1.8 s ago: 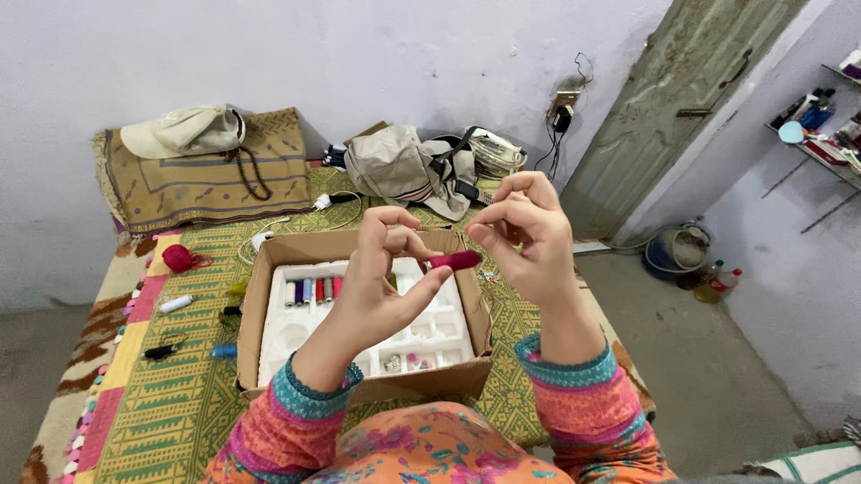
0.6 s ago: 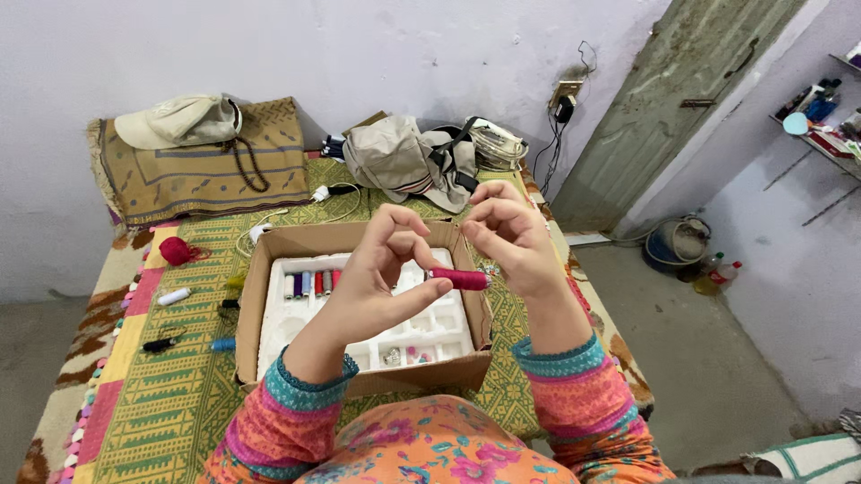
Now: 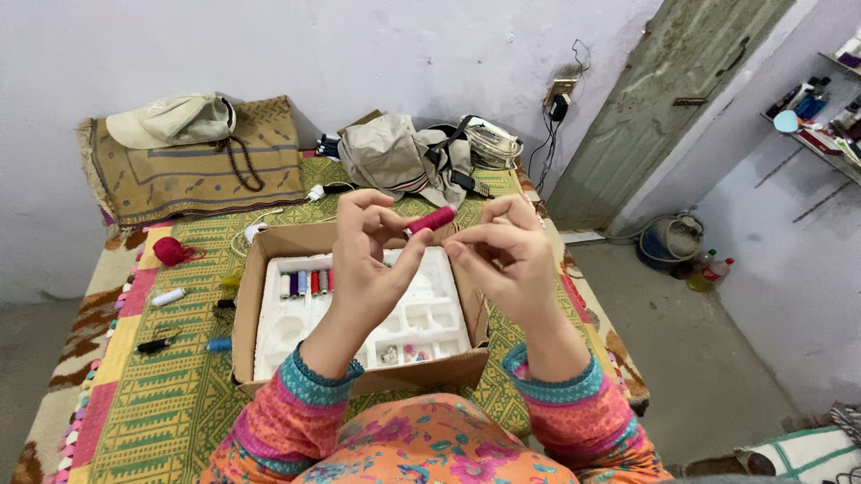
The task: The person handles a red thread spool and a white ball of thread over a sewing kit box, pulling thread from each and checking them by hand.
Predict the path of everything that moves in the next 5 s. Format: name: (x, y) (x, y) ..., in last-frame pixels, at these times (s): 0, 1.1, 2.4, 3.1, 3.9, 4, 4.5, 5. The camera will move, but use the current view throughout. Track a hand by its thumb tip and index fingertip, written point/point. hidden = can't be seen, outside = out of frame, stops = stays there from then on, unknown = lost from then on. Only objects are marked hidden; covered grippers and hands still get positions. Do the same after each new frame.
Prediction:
dark red thread spool: (429, 222) (443, 245) (422, 211) (409, 213) (206, 185) (193, 184) (225, 172) (379, 203)
left hand: (426, 233)/(392, 201) (432, 252)/(430, 243) (421, 223)/(404, 214) (407, 225)/(389, 214) (212, 184)/(193, 196) (196, 182)/(177, 196) (230, 172)/(209, 180) (376, 215)/(357, 208)
right hand: (453, 248)/(454, 239) (463, 238)/(465, 232) (430, 289)/(429, 248) (427, 276)/(431, 245) (621, 263)/(647, 267) (623, 281)/(649, 285) (597, 269)/(627, 261) (400, 261)/(414, 202)

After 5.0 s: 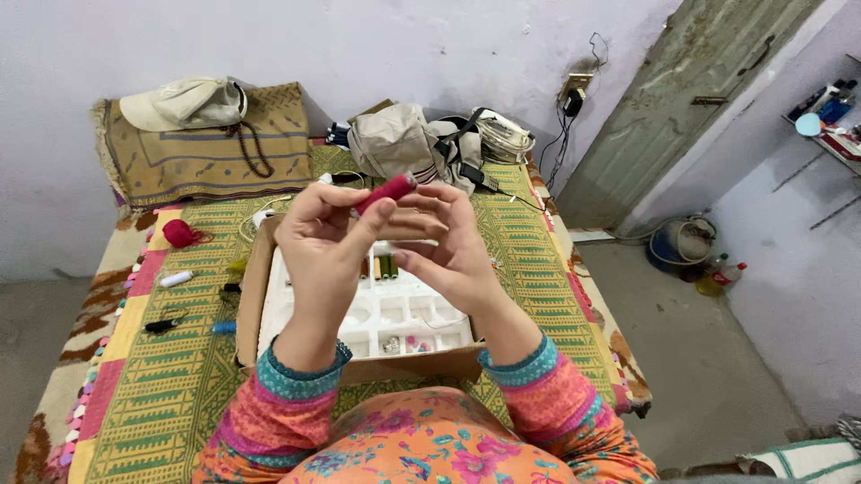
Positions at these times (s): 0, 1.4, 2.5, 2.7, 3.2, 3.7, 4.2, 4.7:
dark red thread spool: (385, 194) (407, 222) (486, 257) (505, 238) (542, 216) (564, 287) (533, 240) (540, 248)
left hand: (381, 206)/(362, 198) (397, 236)/(387, 223) (483, 260)/(466, 251) (500, 244)/(481, 239) (522, 220)/(513, 219) (553, 282)/(543, 276) (526, 245)/(511, 246) (520, 243)/(514, 242)
right hand: (404, 253)/(421, 194) (427, 260)/(469, 208) (537, 217)/(603, 175) (553, 239)/(623, 192) (559, 256)/(593, 212) (559, 242)/(588, 207) (553, 255)/(590, 212) (536, 252)/(545, 209)

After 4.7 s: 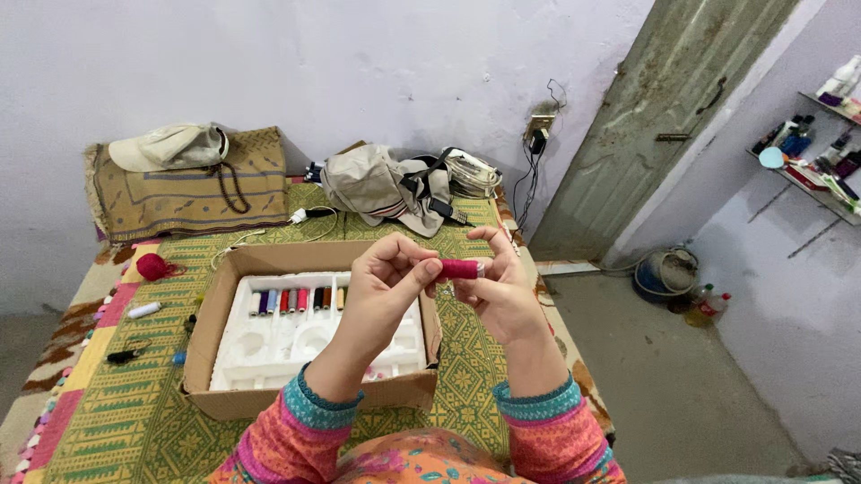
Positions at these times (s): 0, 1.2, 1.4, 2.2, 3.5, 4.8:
dark red thread spool: (455, 269) (429, 244) (424, 240) (421, 236) (289, 196) (239, 176)
left hand: (435, 265)/(432, 263) (424, 252)/(411, 250) (422, 248)/(407, 249) (415, 245)/(404, 243) (281, 200)/(275, 210) (237, 184)/(223, 195)
right hand: (461, 274)/(473, 235) (435, 276)/(466, 238) (465, 260)/(476, 229) (440, 309)/(454, 262) (608, 253)/(616, 253) (443, 276)/(450, 249)

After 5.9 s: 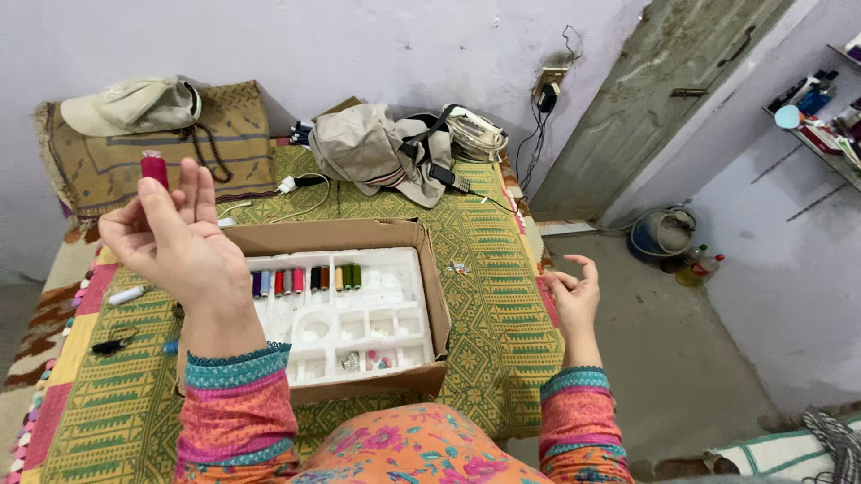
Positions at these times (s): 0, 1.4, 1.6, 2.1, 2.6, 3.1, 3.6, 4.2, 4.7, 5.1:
dark red thread spool: (155, 177) (158, 224) (151, 239) (410, 299) (414, 291) (426, 302) (428, 299) (442, 310) (421, 296) (401, 289)
left hand: (142, 187)/(143, 204) (144, 224)/(126, 240) (133, 224)/(119, 231) (443, 316)/(445, 291) (444, 287)/(448, 297) (458, 297)/(460, 309) (462, 294)/(462, 306) (477, 313)/(468, 312) (453, 289)/(454, 294) (438, 282)/(443, 287)
right hand: (550, 276)/(567, 258) (436, 316)/(427, 283) (454, 297)/(449, 264) (480, 298)/(474, 253) (491, 305)/(494, 249) (484, 316)/(504, 262) (495, 309)/(525, 246) (521, 261)/(551, 234) (513, 277)/(538, 242) (500, 289)/(519, 250)

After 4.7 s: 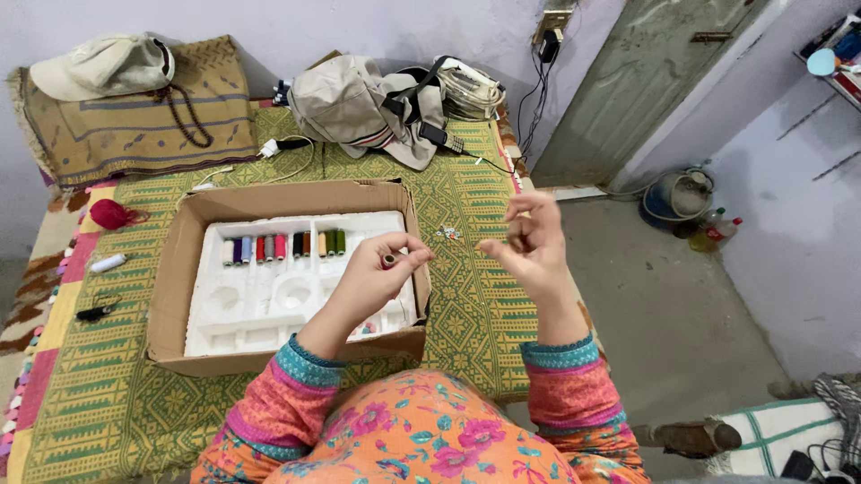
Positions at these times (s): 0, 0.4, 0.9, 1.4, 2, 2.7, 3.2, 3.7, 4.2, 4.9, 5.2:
dark red thread spool: (390, 262) (367, 255) (361, 259) (361, 262) (364, 262) (344, 255) (331, 250) (331, 255) (338, 263) (342, 269) (353, 272)
left hand: (424, 255)/(427, 260) (405, 247)/(412, 253) (403, 251)/(412, 256) (403, 254)/(410, 261) (406, 255)/(408, 262) (383, 241)/(385, 250) (370, 238)/(373, 245) (375, 239)/(387, 245) (385, 248)/(396, 256) (392, 264)/(400, 262) (405, 266)/(409, 260)
right hand: (489, 242)/(514, 203) (475, 255)/(493, 213) (437, 286)/(442, 239) (425, 271)/(451, 234) (449, 264)/(475, 226) (472, 268)/(499, 221) (493, 249)/(518, 226) (463, 300)/(465, 263) (414, 282)/(425, 244) (419, 270)/(447, 227) (421, 270)/(451, 227)

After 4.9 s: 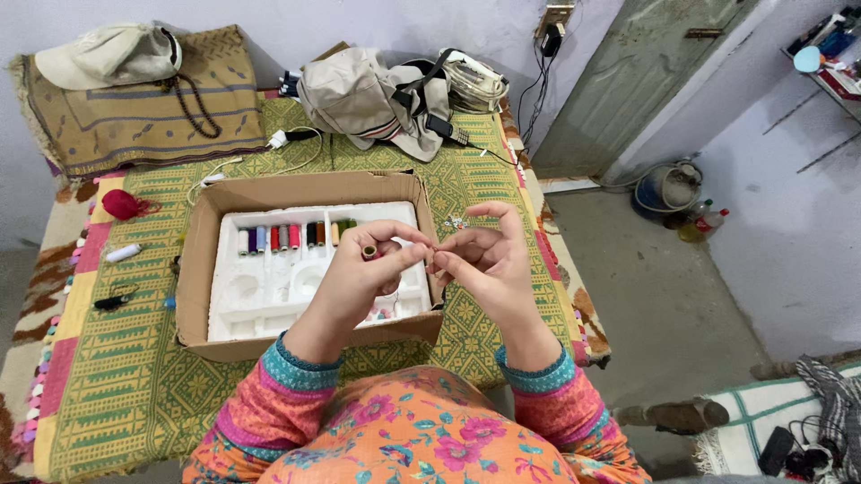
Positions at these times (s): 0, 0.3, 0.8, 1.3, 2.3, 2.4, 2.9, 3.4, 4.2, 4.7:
dark red thread spool: (370, 254) (380, 257) (388, 263) (388, 260) (379, 251) (376, 252) (352, 244) (266, 223) (327, 212) (384, 213)
left hand: (419, 249)/(425, 247) (431, 251)/(434, 246) (434, 264)/(430, 269) (433, 264)/(430, 270) (417, 253)/(418, 263) (415, 254)/(417, 264) (392, 233)/(401, 244) (302, 200)/(312, 211) (318, 206)/(314, 194) (389, 228)/(372, 209)
right hand: (444, 255)/(470, 214) (445, 255)/(474, 213) (481, 246)/(498, 206) (462, 267)/(477, 221) (556, 215)/(578, 204) (566, 207)/(587, 202) (439, 303)/(422, 250) (543, 223)/(550, 202) (522, 211)/(555, 180) (423, 244)/(427, 209)

